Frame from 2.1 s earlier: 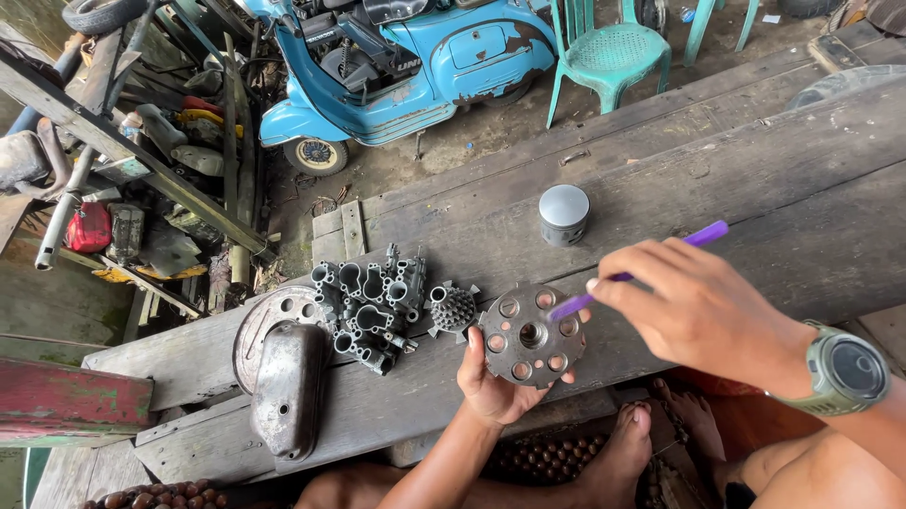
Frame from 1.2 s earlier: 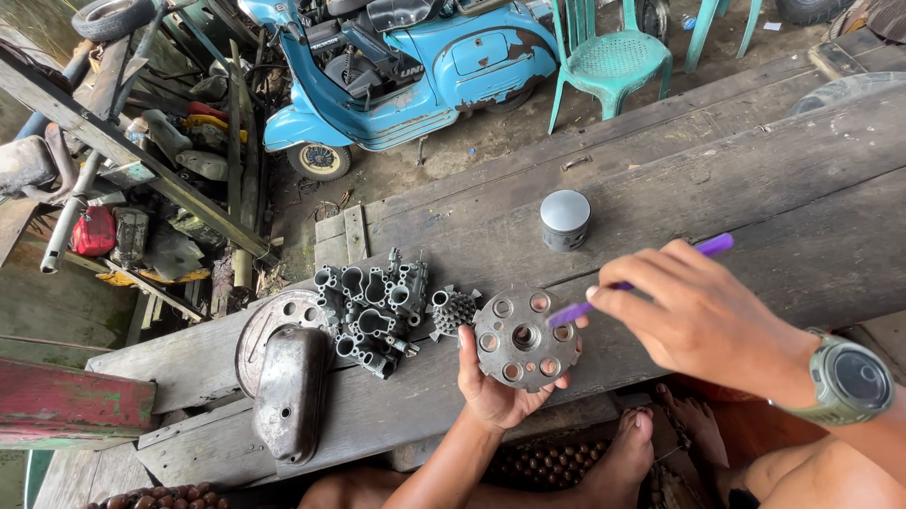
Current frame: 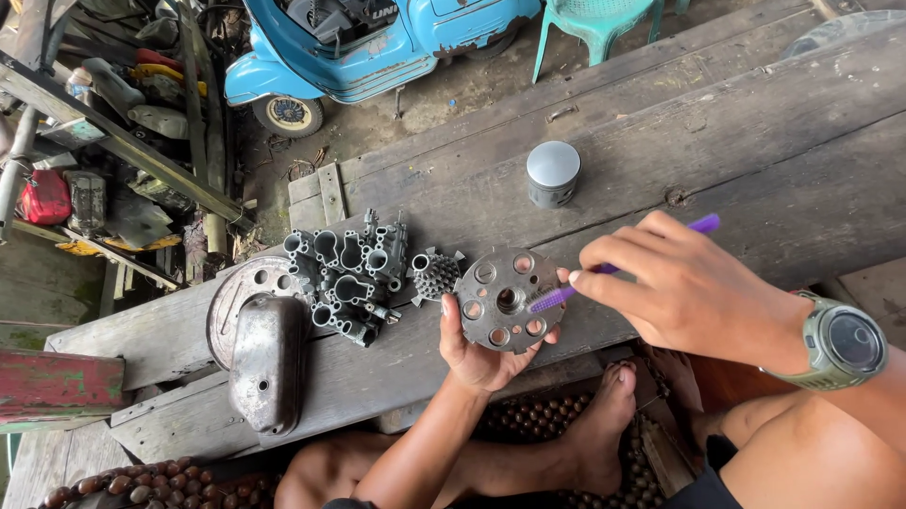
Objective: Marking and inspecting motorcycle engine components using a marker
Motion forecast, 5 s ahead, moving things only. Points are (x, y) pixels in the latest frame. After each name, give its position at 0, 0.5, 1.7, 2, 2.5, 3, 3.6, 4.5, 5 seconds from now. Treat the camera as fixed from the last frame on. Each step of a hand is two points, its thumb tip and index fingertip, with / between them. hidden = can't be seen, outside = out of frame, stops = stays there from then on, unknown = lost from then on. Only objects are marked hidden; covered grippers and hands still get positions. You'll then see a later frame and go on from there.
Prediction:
purple toothbrush: (612, 267) (622, 260) (631, 271) (635, 282) (644, 274) (623, 281) (629, 277) (625, 262) (622, 271)
left hand: (446, 297)/(530, 264) (442, 294)/(527, 262) (436, 294)/(510, 271) (429, 293)/(517, 276) (434, 294)/(509, 275) (441, 292)/(523, 277) (440, 289)/(520, 275) (437, 284)/(512, 266) (439, 285)/(515, 263)
right hand: (611, 275)/(584, 279) (609, 280)/(585, 278) (608, 290)/(590, 284) (603, 296)/(588, 294) (608, 292)/(597, 290) (599, 297)/(588, 298) (604, 296)/(590, 294) (598, 289)/(582, 287) (595, 296)/(581, 294)

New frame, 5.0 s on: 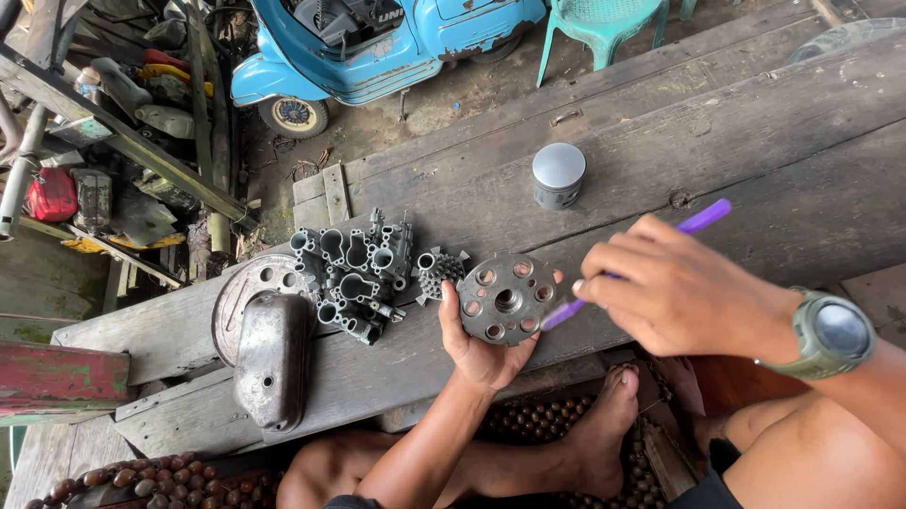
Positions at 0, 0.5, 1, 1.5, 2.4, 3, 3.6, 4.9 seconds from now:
round metal clutch plate with holes: (507, 300) (505, 294) (505, 286) (508, 291) (533, 302) (538, 306) stops
purple toothbrush: (626, 270) (624, 267) (616, 275) (616, 276) (608, 269) (614, 261) (605, 254) (609, 250)
left hand: (442, 283)/(519, 262) (444, 278)/(527, 256) (439, 284)/(521, 247) (444, 284)/(528, 253) (477, 278)/(543, 267) (487, 280)/(548, 272) (491, 280)/(540, 283) (491, 282)/(549, 285)
right hand: (599, 296)/(585, 294) (600, 297)/(584, 293) (589, 301)/(573, 296) (592, 304)/(574, 298) (577, 292)/(559, 285) (590, 285)/(570, 280) (596, 277)/(567, 282) (600, 273)/(574, 279)

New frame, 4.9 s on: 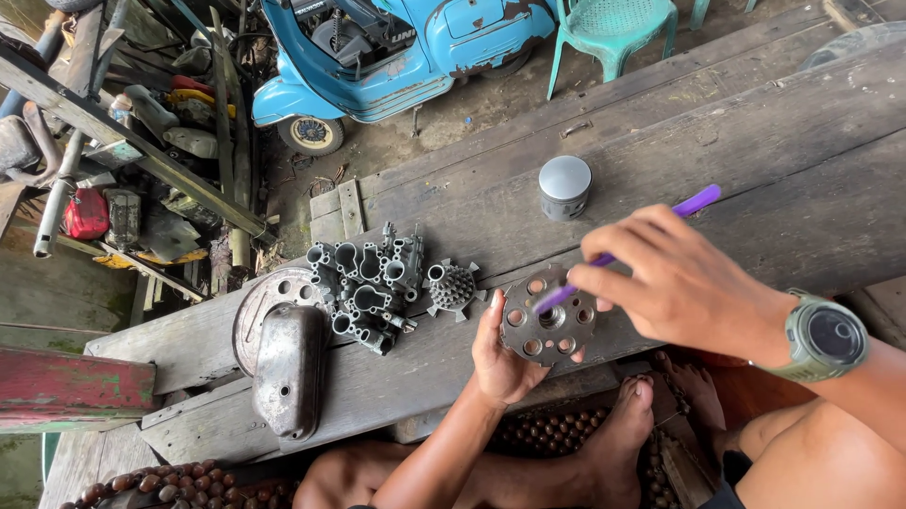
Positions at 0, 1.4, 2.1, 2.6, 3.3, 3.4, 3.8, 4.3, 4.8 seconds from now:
purple toothbrush: (613, 256) (616, 248) (621, 244) (613, 275) (615, 271) (619, 254) (626, 229) (597, 263) (612, 243)
left hand: (500, 290)/(557, 293) (499, 297)/(549, 287) (517, 316)/(563, 284) (504, 300)/(556, 291) (498, 294)/(555, 283) (497, 294)/(562, 278) (502, 303)/(591, 283) (493, 301)/(582, 288) (499, 305)/(588, 282)
right hand: (606, 279)/(580, 285) (606, 278)/(577, 278) (608, 275)/(578, 273) (599, 288)/(574, 289) (591, 297)/(573, 283) (594, 285)/(577, 275) (614, 259)/(587, 254) (597, 300)/(571, 281) (600, 280)/(577, 270)

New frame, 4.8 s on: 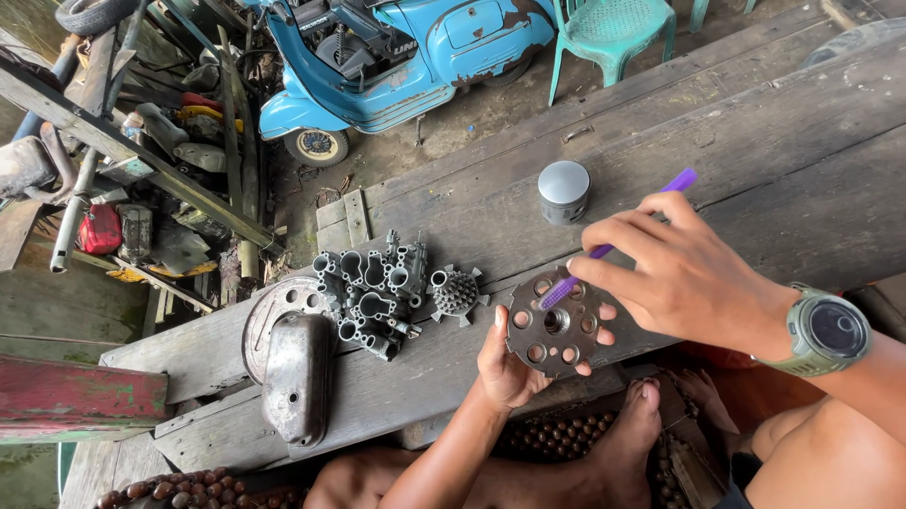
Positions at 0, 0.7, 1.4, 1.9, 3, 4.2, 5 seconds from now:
round metal clutch plate with holes: (553, 321) (546, 322) (552, 325) (434, 328) (505, 228) (490, 236) (490, 236)
purple toothbrush: (609, 246) (633, 246) (613, 263) (618, 234) (637, 214) (680, 240) (586, 288)
gray metal piston: (563, 191) (563, 191) (563, 191) (563, 191) (563, 191) (599, 310) (551, 333)
left hand: (500, 310)/(588, 285) (494, 323)/(575, 281) (511, 330)/(581, 280) (430, 398)/(382, 245) (509, 258)/(493, 206) (580, 330)/(583, 241) (524, 328)/(546, 270)
right hand: (599, 283)/(575, 274) (617, 267)/(593, 261) (602, 278)/(580, 269) (624, 238)/(611, 225) (638, 220)/(618, 205) (686, 252)/(675, 236) (566, 341)/(557, 288)

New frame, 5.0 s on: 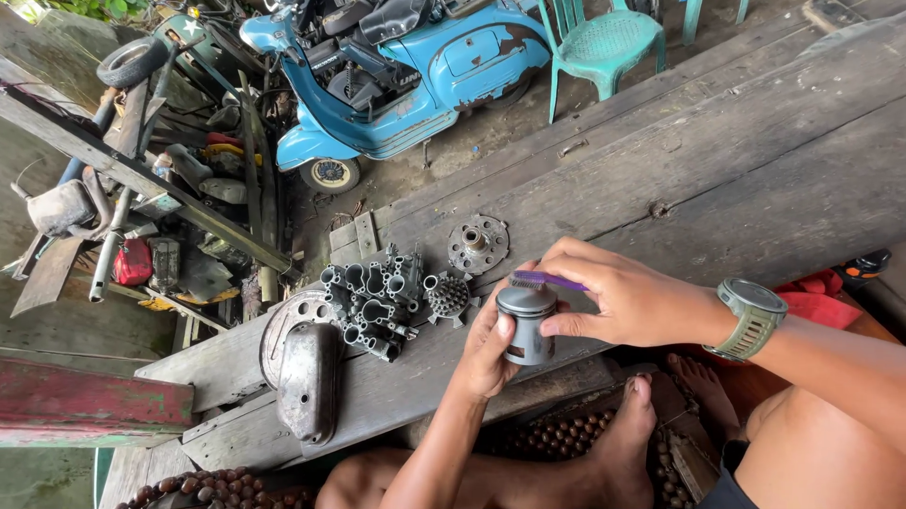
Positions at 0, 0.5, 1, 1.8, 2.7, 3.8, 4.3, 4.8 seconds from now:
purple toothbrush: (555, 280) (538, 279) (549, 281) (558, 282) (563, 266) (549, 290) (539, 297) (538, 296)
gray metal piston: (527, 322) (522, 320) (525, 321) (532, 314) (543, 309) (532, 316) stops
left hand: (506, 321)/(528, 269) (504, 317)/(517, 273) (523, 327)/(507, 268) (542, 336)/(506, 288) (462, 322)/(530, 274) (544, 332)/(506, 291) (549, 337)/(513, 300) (549, 335)/(514, 299)
right hand: (538, 327)/(531, 282) (524, 325)/(517, 289) (534, 321)/(527, 291) (550, 324)/(533, 286) (555, 309)/(545, 278) (556, 327)/(528, 284) (557, 342)/(512, 285) (557, 341)/(520, 286)

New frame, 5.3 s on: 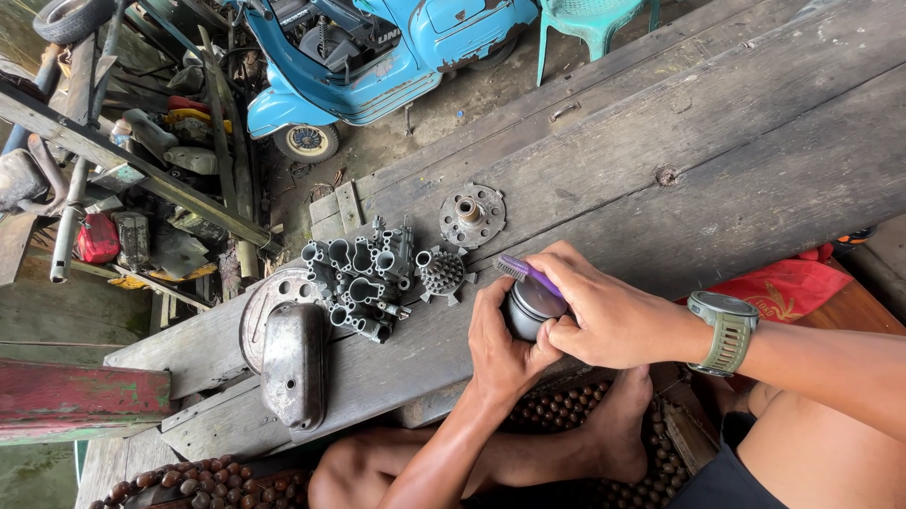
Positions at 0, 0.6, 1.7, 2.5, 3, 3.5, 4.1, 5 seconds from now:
purple toothbrush: (539, 277) (545, 278) (549, 260) (555, 268) (557, 274) (560, 269) (560, 256) (567, 222)
gray metal piston: (534, 307) (535, 307) (530, 305) (524, 308) (523, 309) (524, 309) (526, 296) (499, 289)
left hand: (550, 320)/(512, 282) (551, 325)/(510, 277) (565, 324)/(508, 280) (565, 336)/(507, 288) (563, 336)/(503, 296) (559, 342)/(497, 289) (544, 322)/(501, 265) (509, 310)/(496, 248)
right hand: (561, 326)/(518, 271) (566, 331)/(526, 276) (558, 320)/(522, 265) (549, 315)/(527, 274) (547, 307)/(528, 273) (562, 324)/(525, 269) (566, 310)/(525, 251) (578, 231)/(538, 216)

